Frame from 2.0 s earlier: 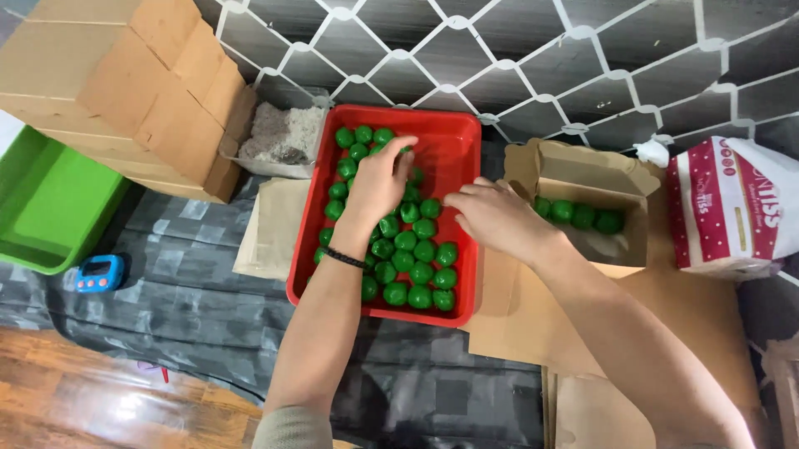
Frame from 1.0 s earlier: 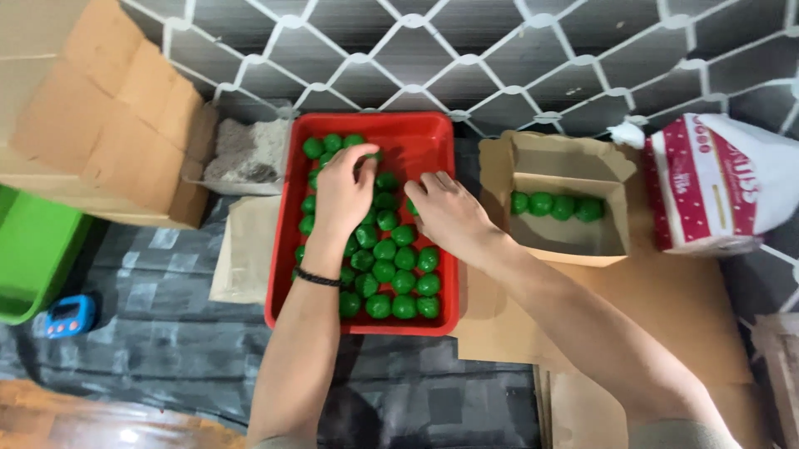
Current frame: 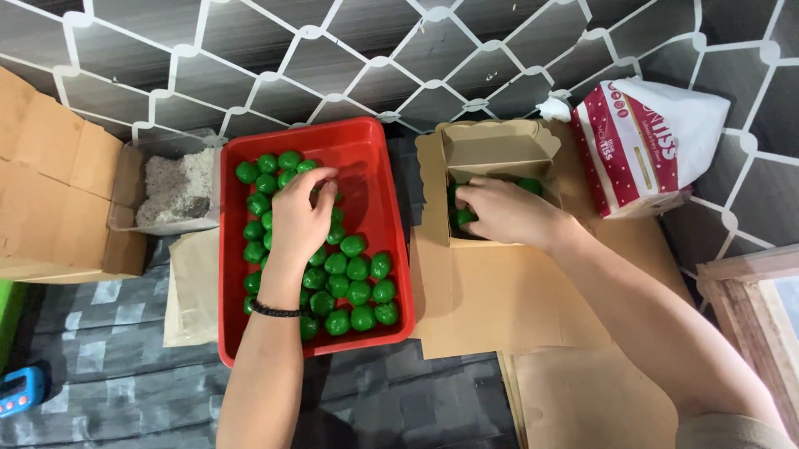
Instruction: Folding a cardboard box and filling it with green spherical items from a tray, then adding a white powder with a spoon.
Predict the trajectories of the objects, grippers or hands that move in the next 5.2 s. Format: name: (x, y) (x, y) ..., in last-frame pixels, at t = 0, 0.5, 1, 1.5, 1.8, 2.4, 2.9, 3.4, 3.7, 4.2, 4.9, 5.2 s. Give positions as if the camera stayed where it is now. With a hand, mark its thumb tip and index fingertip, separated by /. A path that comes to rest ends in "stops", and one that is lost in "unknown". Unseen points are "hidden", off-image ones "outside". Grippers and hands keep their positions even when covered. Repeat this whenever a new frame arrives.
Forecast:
green ball: (380, 264) (380, 264) (380, 264) (380, 264) (377, 266) (382, 246) (387, 228) (489, 210) (482, 213) stops
left hand: (334, 181)/(337, 171) (333, 182)/(338, 174) (335, 184)/(341, 178) (329, 185)/(335, 176) (333, 182)/(336, 181) (337, 184)/(341, 185) (343, 190)/(346, 189) (362, 198)/(364, 199) (359, 196)/(363, 197) (359, 196)/(362, 199) (324, 179)/(326, 167) (320, 181)/(325, 171)
right hand: (469, 227)/(467, 212) (465, 222)/(462, 202) (466, 222)/(462, 202) (409, 249)/(395, 234) (388, 277)/(379, 256) (386, 262)/(377, 247) (395, 246)/(379, 219) (497, 226)/(486, 200) (493, 224)/(480, 204) (490, 225)/(483, 206) (376, 252)/(360, 243) (371, 256)/(347, 255)

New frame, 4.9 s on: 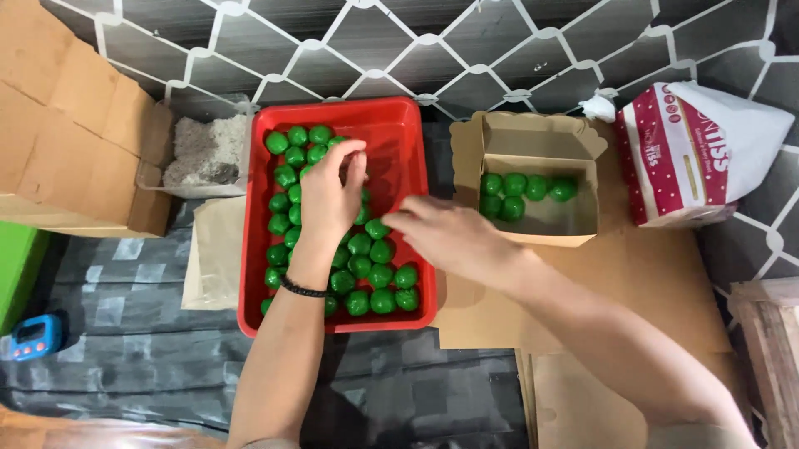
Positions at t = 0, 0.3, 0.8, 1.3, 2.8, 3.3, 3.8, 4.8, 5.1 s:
green ball: (376, 228) (379, 225) (390, 217) (530, 182) (536, 210) stops
left hand: (361, 156)/(365, 144) (357, 157)/(363, 148) (361, 155)/(365, 146) (425, 195)/(434, 187) (480, 221)/(485, 207) (480, 221)/(485, 208) (475, 201)/(479, 185) (313, 126)/(319, 120) (321, 128)/(327, 124)
right hand: (407, 236)/(392, 226) (398, 239)/(373, 236) (397, 228)/(392, 206) (534, 202)/(531, 165) (544, 224)/(541, 193) (543, 224)/(543, 197) (550, 201)/(550, 185) (372, 231)/(360, 204) (377, 228)/(367, 202)

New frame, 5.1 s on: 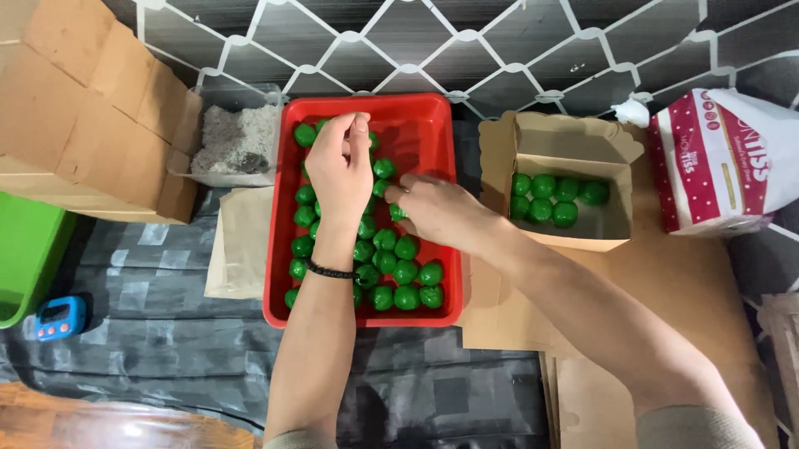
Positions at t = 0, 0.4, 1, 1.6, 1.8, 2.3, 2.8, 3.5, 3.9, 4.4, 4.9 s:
green ball: (398, 210) (553, 181) (597, 204) (588, 212) (590, 212) (593, 213) (617, 221) stops
small crumpled white tissue: (632, 112) (632, 112) (632, 112) (632, 112) (632, 112) (632, 112) (633, 109) (574, 136) (556, 125) (556, 156) (553, 145)
left hand: (357, 122)/(362, 118) (443, 166)/(448, 161) (505, 215)/(516, 200) (508, 219)/(516, 203) (508, 219)/(517, 203) (510, 220)/(516, 202) (504, 205)/(512, 191) (577, 152)/(568, 97) (593, 118)/(576, 117) (569, 165)/(558, 159) (564, 156)/(560, 146)
right hand: (402, 225)/(393, 199) (545, 198)/(550, 167) (595, 219)/(586, 194) (587, 222)/(579, 197) (589, 220)/(580, 197) (591, 224)/(581, 198) (661, 122)/(660, 98) (619, 148)/(609, 128) (590, 137)/(590, 126) (586, 150)/(573, 152) (584, 149)/(571, 138)

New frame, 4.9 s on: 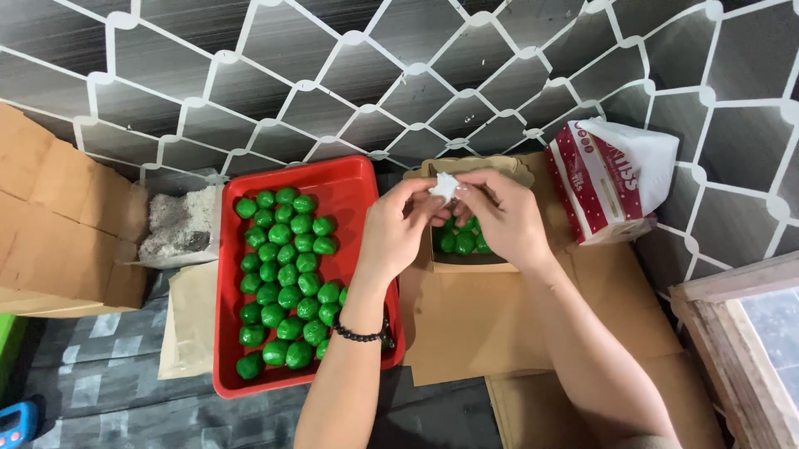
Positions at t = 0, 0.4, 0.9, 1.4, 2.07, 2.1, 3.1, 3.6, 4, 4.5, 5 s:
small crumpled white tissue: (444, 187) (447, 188) (466, 192) (451, 188) (458, 198) (460, 196) (546, 174) stops
white tissue sheet: (648, 156) (648, 156) (648, 156) (648, 156) (648, 156) (648, 156) (612, 126) (451, 195) (424, 192) (425, 194) (432, 196)
left hand: (447, 196)/(445, 189) (435, 188)/(441, 189) (456, 198)/(461, 190) (456, 203)/(444, 196) (454, 193)/(454, 189) (454, 193)/(458, 189) (441, 189)/(444, 193) (421, 185)/(430, 152) (440, 187)/(436, 172) (417, 183)/(420, 185) (444, 193)/(432, 181)
right hand: (465, 188)/(455, 180) (455, 202)/(447, 176) (489, 206)/(477, 171) (474, 207)/(458, 184) (469, 203)/(459, 186) (474, 199)/(463, 184) (634, 138)/(638, 147) (465, 186)/(443, 173) (464, 183)/(435, 164) (453, 190)/(432, 188) (454, 200)/(447, 183)

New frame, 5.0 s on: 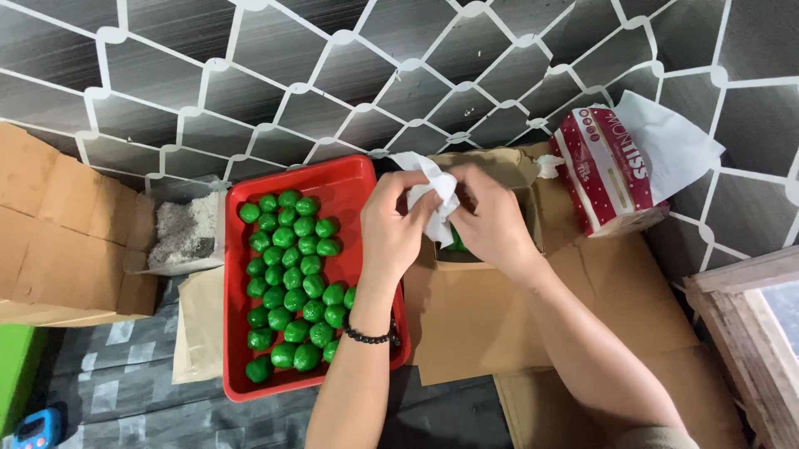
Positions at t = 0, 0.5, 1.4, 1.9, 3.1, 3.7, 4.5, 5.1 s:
white tissue sheet: (431, 193) (424, 200) (543, 155) (551, 154) stops
metal spoon: hidden hidden hidden hidden hidden (152, 218) (192, 211) (205, 231)
left hand: (442, 191)/(429, 179) (425, 186)/(422, 181) (420, 186)/(431, 180) (369, 173)/(376, 138) (102, 254)/(94, 236) (102, 256)/(94, 240) (128, 242)/(114, 225) (153, 240)/(141, 224)
right hand: (452, 197)/(444, 180) (445, 198)/(431, 180) (548, 161)/(556, 161) (401, 159)/(389, 123) (188, 208)/(182, 202) (174, 215)/(176, 219) (208, 207)/(205, 204) (218, 220)/(216, 219)

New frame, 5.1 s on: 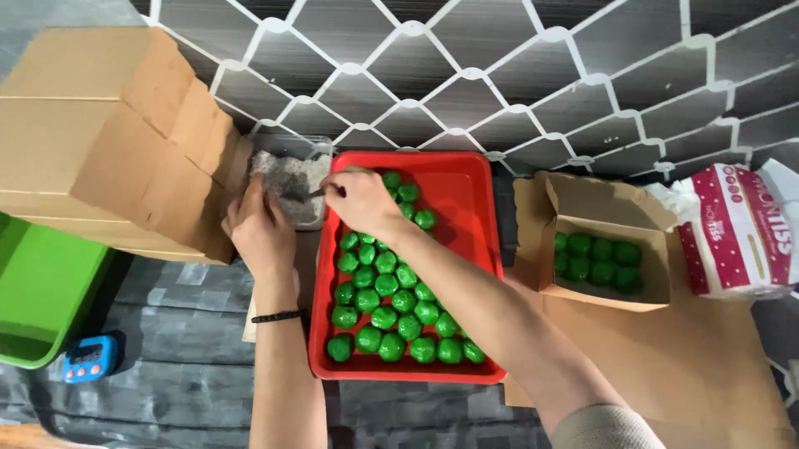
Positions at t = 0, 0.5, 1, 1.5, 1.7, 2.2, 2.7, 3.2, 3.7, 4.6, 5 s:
metal spoon: (311, 195) (314, 197) (319, 180) (313, 161) (309, 155) (388, 135) (586, 187) (682, 237) (671, 262) (645, 289) (657, 302)
left hand: (266, 193)/(259, 174) (276, 196)/(277, 188) (244, 160)/(252, 146) (199, 156)/(218, 145) (222, 163)/(246, 142) (287, 144)/(319, 108) (457, 169)/(497, 141) (548, 207)/(598, 186) (564, 190)/(609, 196) (693, 256)/(688, 267) (681, 250)/(686, 261)
right hand: (327, 187)/(322, 184) (320, 192)/(315, 193) (345, 176)/(338, 185) (344, 154)/(336, 159) (338, 146)/(330, 148) (428, 117)/(419, 116) (656, 170)/(635, 167) (770, 233)/(747, 226) (754, 257)/(733, 253) (693, 293)/(680, 286) (686, 315)/(672, 299)

